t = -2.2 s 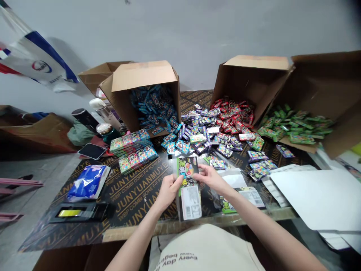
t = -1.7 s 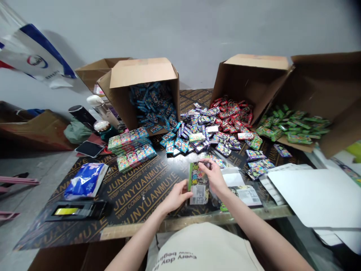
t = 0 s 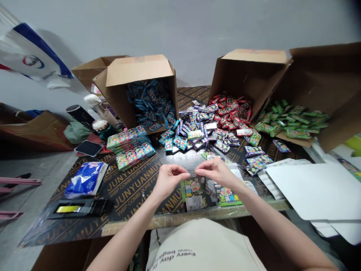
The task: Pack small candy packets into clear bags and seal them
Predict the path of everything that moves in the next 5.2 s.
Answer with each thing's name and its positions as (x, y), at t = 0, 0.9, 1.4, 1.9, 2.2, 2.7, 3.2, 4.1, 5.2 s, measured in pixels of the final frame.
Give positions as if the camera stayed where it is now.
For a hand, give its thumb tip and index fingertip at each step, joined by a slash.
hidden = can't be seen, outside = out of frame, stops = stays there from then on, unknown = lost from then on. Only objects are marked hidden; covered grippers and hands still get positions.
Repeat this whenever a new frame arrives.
clear printed candy package with green edge: (195, 193) (151, 178) (151, 178) (166, 180) (169, 179) (179, 174) (177, 177) (175, 179) (170, 186)
blue candy packet: (180, 142) (180, 142) (176, 169) (196, 173) (193, 178) hidden hidden hidden hidden
green candy packet: (195, 134) (195, 134) (195, 134) (195, 134) (195, 134) (195, 134) (195, 134) (193, 135) (196, 160)
left hand: (190, 175)/(190, 175) (144, 180)/(141, 179) (176, 165)/(179, 171) (181, 193)/(180, 169) (179, 191)/(179, 166) (182, 186)/(180, 162) (184, 188)/(183, 167) (185, 190)/(184, 168) (181, 196)/(185, 175)
right hand: (198, 172)/(195, 176) (184, 155)/(186, 142) (180, 183)/(181, 163) (196, 184)/(195, 163) (194, 191)/(193, 168) (196, 178)/(195, 163) (216, 139)/(214, 132) (197, 139)/(196, 130) (201, 164)/(200, 155)

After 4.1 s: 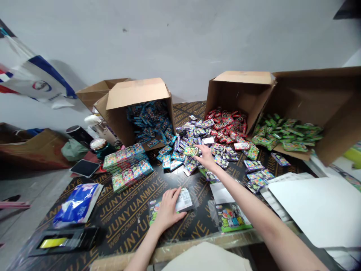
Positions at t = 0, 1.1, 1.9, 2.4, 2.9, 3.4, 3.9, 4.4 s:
clear printed candy package with green edge: (172, 204) (167, 212) (163, 215) stops
green candy packet: (191, 151) (194, 178) (189, 182) (185, 185) stops
purple candy packet: hidden hidden (187, 193) (185, 201) (187, 204) (192, 227) stops
left hand: (184, 213)/(183, 188) (180, 221)/(184, 197) (186, 195)/(188, 190) (190, 208)/(177, 183) (191, 212)/(185, 192) (191, 214)/(192, 210) (192, 215)/(191, 215) (192, 220)/(191, 218)
right hand: (195, 156)/(194, 147) (199, 183)/(198, 174) (191, 183)/(187, 175) (191, 197)/(193, 201) (191, 197)/(188, 199) (192, 212)/(193, 215) (192, 212)/(192, 214) (195, 217)/(191, 211)

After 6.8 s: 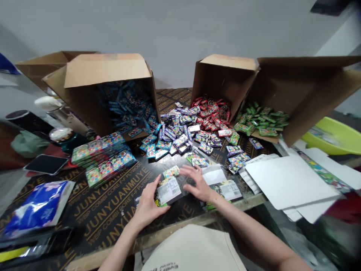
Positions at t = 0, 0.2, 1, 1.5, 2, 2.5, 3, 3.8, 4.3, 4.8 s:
clear printed candy package with green edge: (162, 193) (168, 194) (150, 196) (163, 190) (161, 189) (148, 203) (148, 203) (170, 194) (174, 201) (166, 207)
green candy packet: (171, 172) (171, 172) (171, 172) (171, 172) (171, 172) (167, 174) (176, 182) (173, 166) hidden hidden
red candy packet: hidden hidden (178, 180) (186, 175) hidden hidden hidden hidden hidden hidden
left hand: (166, 204)/(160, 176) (171, 205)/(171, 180) (178, 178)/(181, 183) (167, 202)/(165, 175) (165, 200)/(158, 172) (169, 195)/(163, 176) (174, 186)/(174, 182) (173, 182)/(166, 170) (167, 178)/(169, 176) (166, 180)/(166, 175)
right hand: (183, 184)/(181, 169) (204, 140)/(206, 132) (182, 188)/(180, 160) (189, 184)/(186, 166) (184, 185)/(180, 168) (172, 175)/(170, 172) (181, 190)/(178, 170) (183, 166)/(185, 157) (180, 174)/(182, 161) (181, 171)/(182, 165)

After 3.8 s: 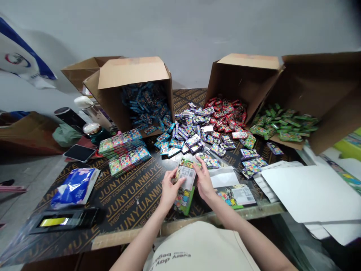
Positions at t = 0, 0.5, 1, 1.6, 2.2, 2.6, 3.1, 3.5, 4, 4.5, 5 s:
clear printed candy package with green edge: (185, 188) (189, 195) (184, 198) (185, 201) (191, 195) (190, 194) (187, 196) (186, 199) (184, 197) (163, 188) (177, 190)
white sticker sheet: (224, 178) (224, 178) (224, 178) (224, 178) (224, 178) (221, 179) (220, 181) (217, 184) stops
left hand: (185, 179)/(179, 167) (180, 175)/(182, 173) (180, 177)/(180, 172) (183, 178)/(181, 177) (180, 181)/(186, 176) (178, 175)/(180, 173) (182, 174)/(180, 175) (178, 177)/(180, 178) (178, 176)/(179, 172) (177, 215)/(186, 193) (179, 172)/(181, 170)
right hand: (196, 165)/(198, 157) (193, 172)/(195, 159) (194, 169)/(195, 163) (191, 175)/(190, 174) (220, 160)/(216, 158) (223, 171)/(223, 170) (224, 165)/(225, 168) (181, 172)/(185, 173) (193, 161)/(191, 155) (217, 173)/(217, 171) (216, 174)/(214, 176)

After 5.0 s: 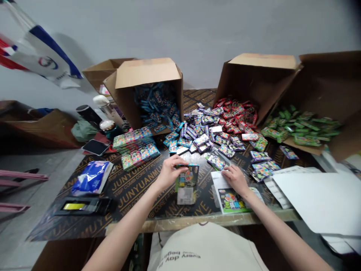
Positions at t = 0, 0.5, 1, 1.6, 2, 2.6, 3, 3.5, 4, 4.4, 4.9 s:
clear printed candy package with green edge: (187, 184) (191, 194) (191, 195) (191, 186) (139, 158) stops
white sticker sheet: (222, 182) (222, 182) (222, 182) (222, 182) (223, 181) (240, 187) (245, 183) (231, 181) (233, 184) (223, 204) (211, 190)
left hand: (188, 169)/(189, 167) (188, 175)/(187, 175) (190, 176)/(186, 176) (192, 201)/(197, 177) (157, 158)/(148, 144) (226, 187)/(222, 183) (222, 186)/(221, 174) (219, 185)/(215, 173) (213, 174)/(211, 177) (214, 185)/(211, 184) (200, 176)/(198, 178)
right hand: (224, 173)/(221, 175) (210, 161)/(212, 163) (186, 172)/(192, 173) (223, 164)/(224, 162) (232, 173)/(231, 172) (244, 194)/(244, 186) (247, 186)/(245, 173) (239, 186)/(235, 177) (238, 177)/(238, 180) (233, 182)/(232, 184) (233, 188)/(235, 179)

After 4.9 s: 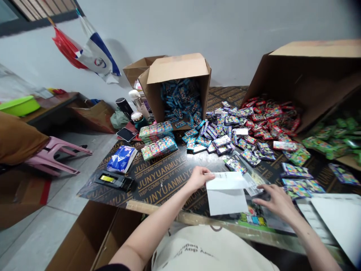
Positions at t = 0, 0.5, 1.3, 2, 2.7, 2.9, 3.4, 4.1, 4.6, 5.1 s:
white sticker sheet: (227, 193) (223, 186) (236, 189) (244, 185) stops
clear printed candy package with green edge: (261, 219) (286, 218) (253, 210) stops
clear printed candy package with green edge: hidden (241, 166) (241, 166) (241, 166) (241, 166) (241, 163) (250, 159) (215, 166) (216, 175) (205, 184)
left hand: (216, 176)/(214, 179) (217, 172)/(213, 175) (232, 186)/(234, 182) (208, 175)/(209, 174) (210, 176)/(211, 175) (210, 177)/(210, 175) (210, 176)/(209, 174) (203, 156)/(221, 162) (212, 186)/(219, 177) (205, 174)/(209, 173)
right hand: (253, 198)/(257, 189) (291, 205)/(293, 203) (244, 194)/(249, 188) (197, 152)/(197, 146) (240, 170)/(248, 167) (243, 169)/(250, 160) (259, 155)/(258, 157) (217, 162)/(221, 162) (212, 175)/(220, 172) (213, 174)/(219, 151)

